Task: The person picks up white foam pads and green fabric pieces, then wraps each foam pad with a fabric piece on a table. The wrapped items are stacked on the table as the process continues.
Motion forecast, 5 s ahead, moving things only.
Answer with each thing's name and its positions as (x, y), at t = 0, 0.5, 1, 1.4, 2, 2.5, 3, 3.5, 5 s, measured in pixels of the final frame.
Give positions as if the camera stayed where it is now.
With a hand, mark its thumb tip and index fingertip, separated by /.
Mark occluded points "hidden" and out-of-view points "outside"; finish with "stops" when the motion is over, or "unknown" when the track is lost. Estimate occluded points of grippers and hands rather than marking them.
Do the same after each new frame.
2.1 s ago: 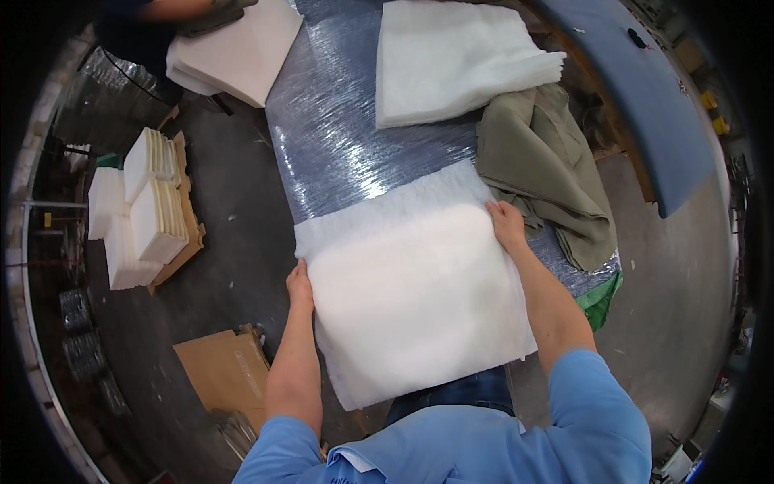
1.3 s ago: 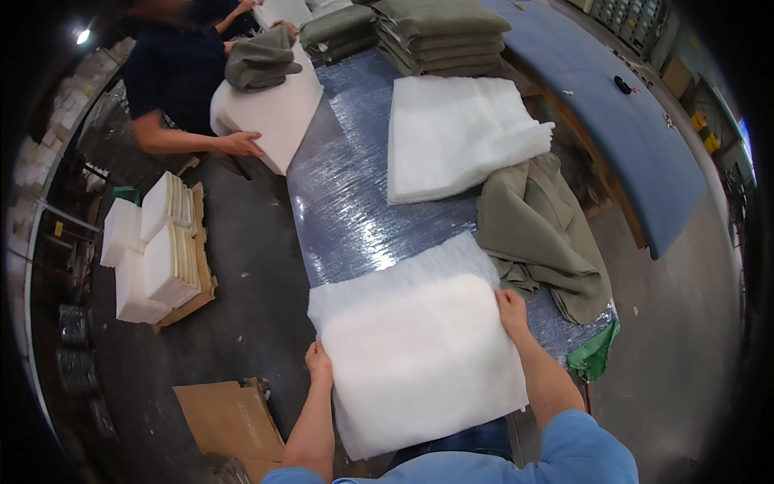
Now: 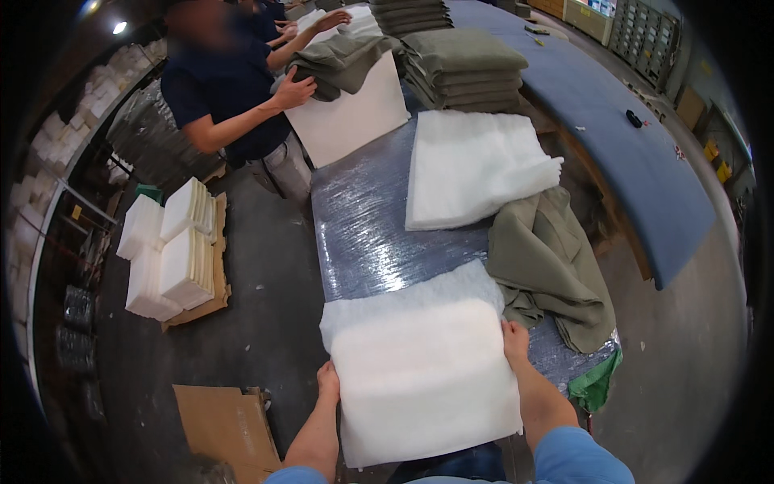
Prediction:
left hand: (334, 354)/(339, 354) (318, 326)/(334, 334) (334, 319)/(330, 329) (331, 335)/(339, 341) (339, 350)/(345, 351) (324, 362)/(333, 365) (330, 371)/(339, 377) (330, 396)/(343, 398) (348, 426)/(356, 430)
right hand: (503, 319)/(504, 328) (508, 291)/(503, 304) (489, 294)/(496, 304) (497, 302)/(498, 314) (509, 316)/(505, 318) (510, 321)/(504, 331) (518, 332)/(513, 340) (522, 354)/(516, 365) (523, 395)/(520, 401)

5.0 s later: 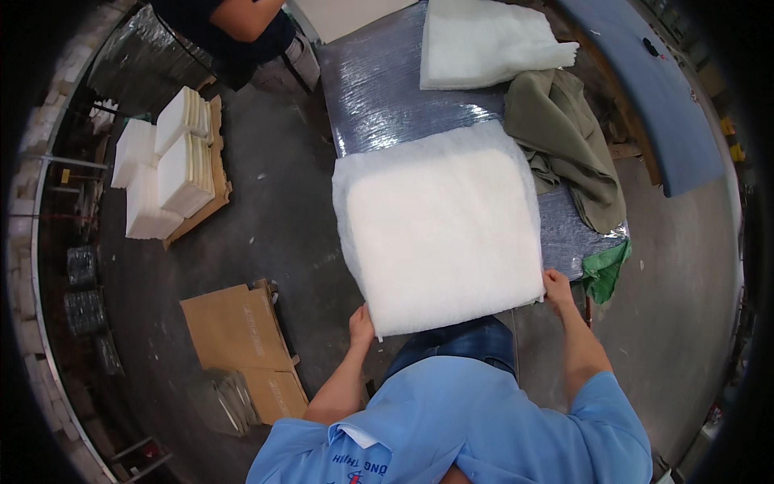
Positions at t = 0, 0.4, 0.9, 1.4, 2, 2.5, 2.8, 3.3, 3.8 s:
left hand: (364, 295)/(372, 301) (352, 244)/(355, 249) (337, 195)/(346, 207) (310, 215)/(316, 221) (363, 251)/(363, 258) (349, 248)/(348, 255) (369, 275)/(378, 283) (347, 276)/(351, 285) (363, 286)/(381, 294)
right hand: (539, 270)/(536, 277) (534, 224)/(532, 231) (522, 168)/(520, 179) (546, 171)/(542, 178) (516, 216)/(526, 225) (537, 202)/(535, 220) (529, 231)/(529, 247) (552, 232)/(545, 251) (530, 253)/(531, 268)

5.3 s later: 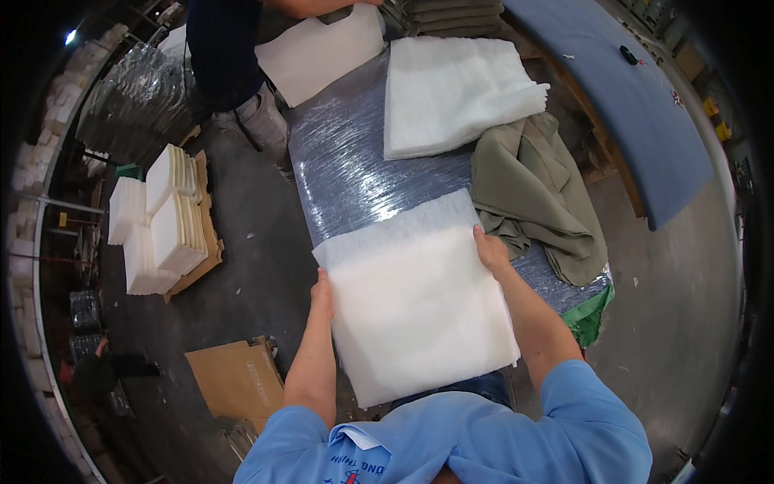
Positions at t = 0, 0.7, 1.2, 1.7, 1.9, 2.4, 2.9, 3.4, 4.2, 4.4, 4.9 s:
left hand: (324, 262)/(336, 271) (364, 259)/(360, 265) (322, 286)/(314, 284) (322, 270)/(333, 277) (311, 290)/(321, 294) (301, 306)/(312, 310) (306, 294)/(315, 293) (305, 299)/(314, 305) (312, 300)/(328, 304) (303, 312)/(313, 321) (323, 339)/(342, 340)
right hand: (476, 225)/(480, 239) (425, 240)/(438, 242) (482, 227)/(485, 222) (472, 229)/(479, 232) (464, 240)/(476, 234) (489, 212)/(476, 225) (493, 219)/(496, 217) (464, 232)/(463, 242) (476, 240)/(472, 257) (497, 243)/(492, 262) (512, 288)/(495, 303)

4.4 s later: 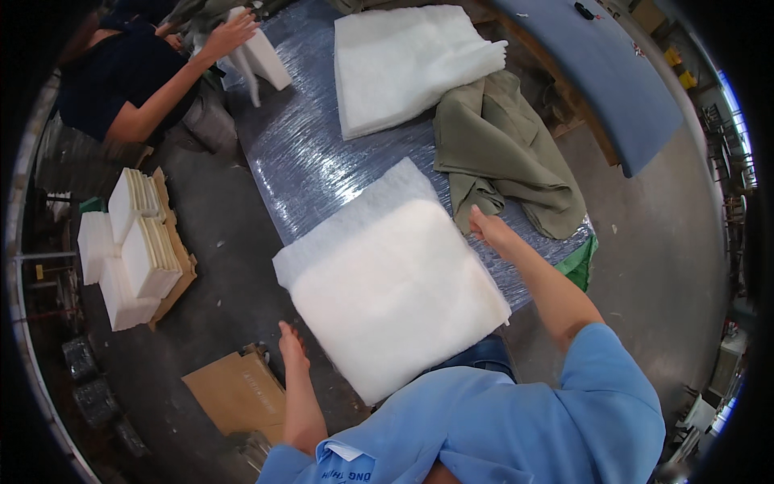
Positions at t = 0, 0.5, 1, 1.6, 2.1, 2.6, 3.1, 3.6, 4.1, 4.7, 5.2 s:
left hand: (282, 316)/(295, 323) (309, 339)/(328, 335) (344, 358)/(362, 349) (370, 373)/(373, 372) (365, 367)/(370, 364) (315, 341)/(313, 334) (300, 284)/(289, 284) (304, 265)/(303, 282) (297, 270)/(302, 282) (288, 291)/(302, 292) (276, 307)/(292, 311)
right hand: (468, 207)/(466, 227) (492, 250)/(477, 268) (504, 272)/(499, 278) (520, 275)/(518, 278) (508, 287)/(503, 291) (505, 253)/(503, 264) (418, 214)/(420, 203) (402, 204)/(412, 203) (420, 199)/(434, 204) (447, 185)/(436, 208) (471, 205)/(461, 224)

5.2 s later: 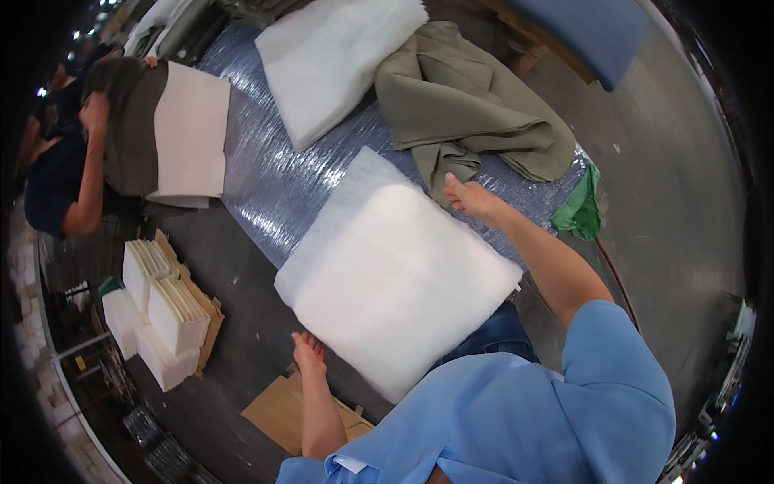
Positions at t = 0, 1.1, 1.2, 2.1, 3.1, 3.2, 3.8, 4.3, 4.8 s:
left hand: (290, 328)/(309, 326) (307, 334)/(325, 325) (306, 339)/(325, 329) (342, 368)/(347, 362) (354, 364)/(369, 355) (360, 362)/(377, 356) (320, 325)/(337, 320) (296, 299)/(317, 297) (329, 327)/(344, 322)
right hand: (446, 175)/(447, 195) (476, 239)/(463, 253) (498, 235)/(483, 242) (503, 283)/(505, 282) (483, 260)/(491, 256) (483, 253)/(492, 250) (414, 180)/(427, 188) (392, 162)/(413, 171) (379, 151)/(383, 134)

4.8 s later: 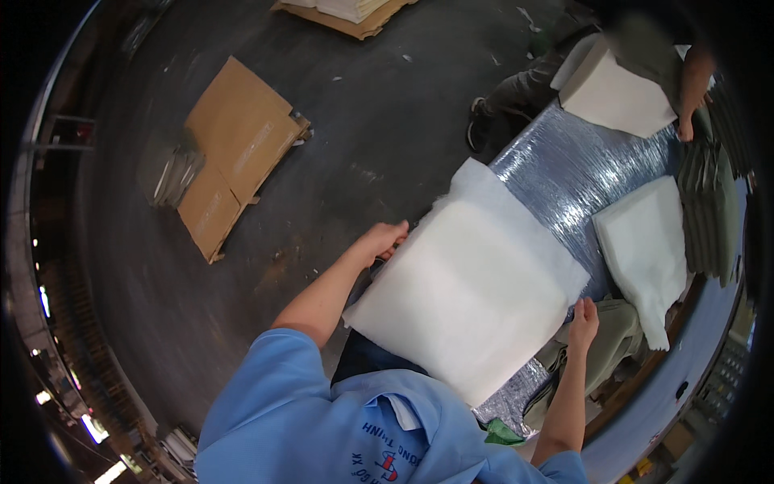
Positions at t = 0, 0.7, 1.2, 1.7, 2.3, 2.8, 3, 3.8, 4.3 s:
white foam pad covered with white batting: (469, 288) (472, 296) (448, 288) (449, 294) (442, 299) (449, 301) (444, 300) (477, 291) (461, 289)
left hand: (408, 219)/(408, 230) (415, 245)/(414, 247) (411, 258)/(405, 260) (401, 254)/(400, 259) (394, 269)/(392, 271) (377, 289)/(376, 290) (370, 293)/(370, 297) (435, 234)/(422, 223) (408, 211)/(406, 219)
right hand: (581, 297)/(587, 295) (425, 241)/(431, 236) (418, 240)/(426, 231) (432, 236)/(433, 230) (405, 265)/(411, 256) (411, 262)/(416, 255) (389, 268)/(397, 263) (575, 317)/(568, 315) (557, 308)/(543, 308)

